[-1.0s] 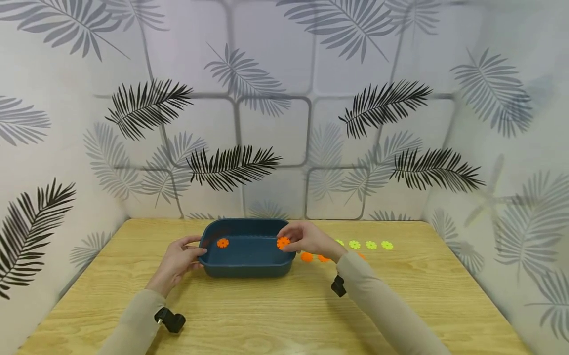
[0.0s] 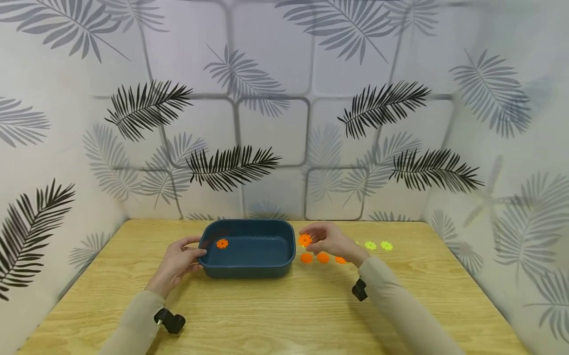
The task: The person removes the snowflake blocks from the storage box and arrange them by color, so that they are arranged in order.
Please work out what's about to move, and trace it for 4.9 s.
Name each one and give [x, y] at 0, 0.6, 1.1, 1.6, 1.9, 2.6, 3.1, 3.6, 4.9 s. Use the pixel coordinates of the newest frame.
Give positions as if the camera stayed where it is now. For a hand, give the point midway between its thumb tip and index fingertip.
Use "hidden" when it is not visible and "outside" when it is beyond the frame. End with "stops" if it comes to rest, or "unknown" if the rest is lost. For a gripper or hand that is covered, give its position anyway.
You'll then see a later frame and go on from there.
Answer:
orange snowflake block: [305, 240] [317, 242] [332, 244] [343, 248] [350, 248] [367, 256] [374, 258] stops
right hand: [303, 236] [314, 238] [327, 240] [338, 242] [344, 243] [360, 250] [366, 252] [366, 253] [342, 244]

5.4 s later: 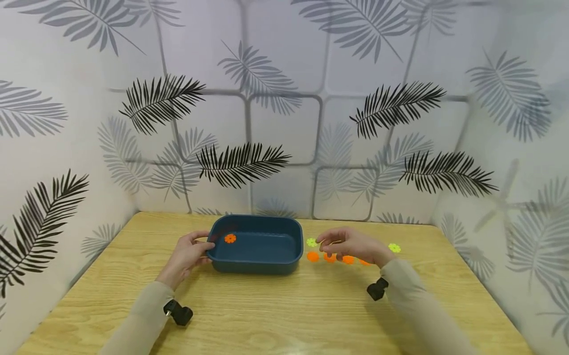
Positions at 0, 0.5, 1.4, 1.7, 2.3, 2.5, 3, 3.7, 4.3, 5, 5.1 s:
orange snowflake block: [230, 238] [230, 238] [230, 238] [230, 238] [230, 238] [230, 238] [232, 243] [243, 248] [244, 248] [247, 235] [248, 233]
right hand: [319, 241] [290, 234] [257, 217] [250, 220] [245, 234] [247, 234] [244, 236] [245, 245] [247, 245] [247, 229] [249, 229]

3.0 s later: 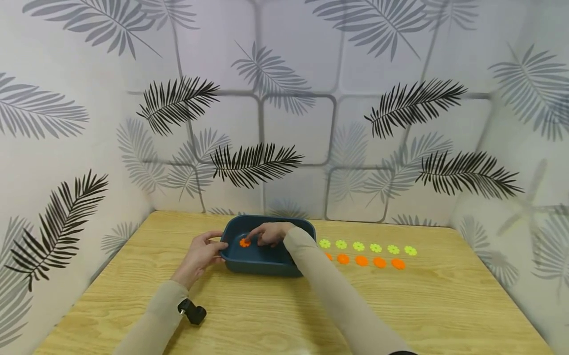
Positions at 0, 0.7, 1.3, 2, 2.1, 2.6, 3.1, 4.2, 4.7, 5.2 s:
orange snowflake block: [244, 243] [256, 248] [257, 248] [260, 235] [261, 233] [267, 229] [272, 232] [300, 235] [316, 235] [334, 237]
right hand: [256, 236] [258, 245] [259, 245] [260, 229] [261, 229] [267, 224] [273, 230] [298, 233] [313, 233] [330, 235]

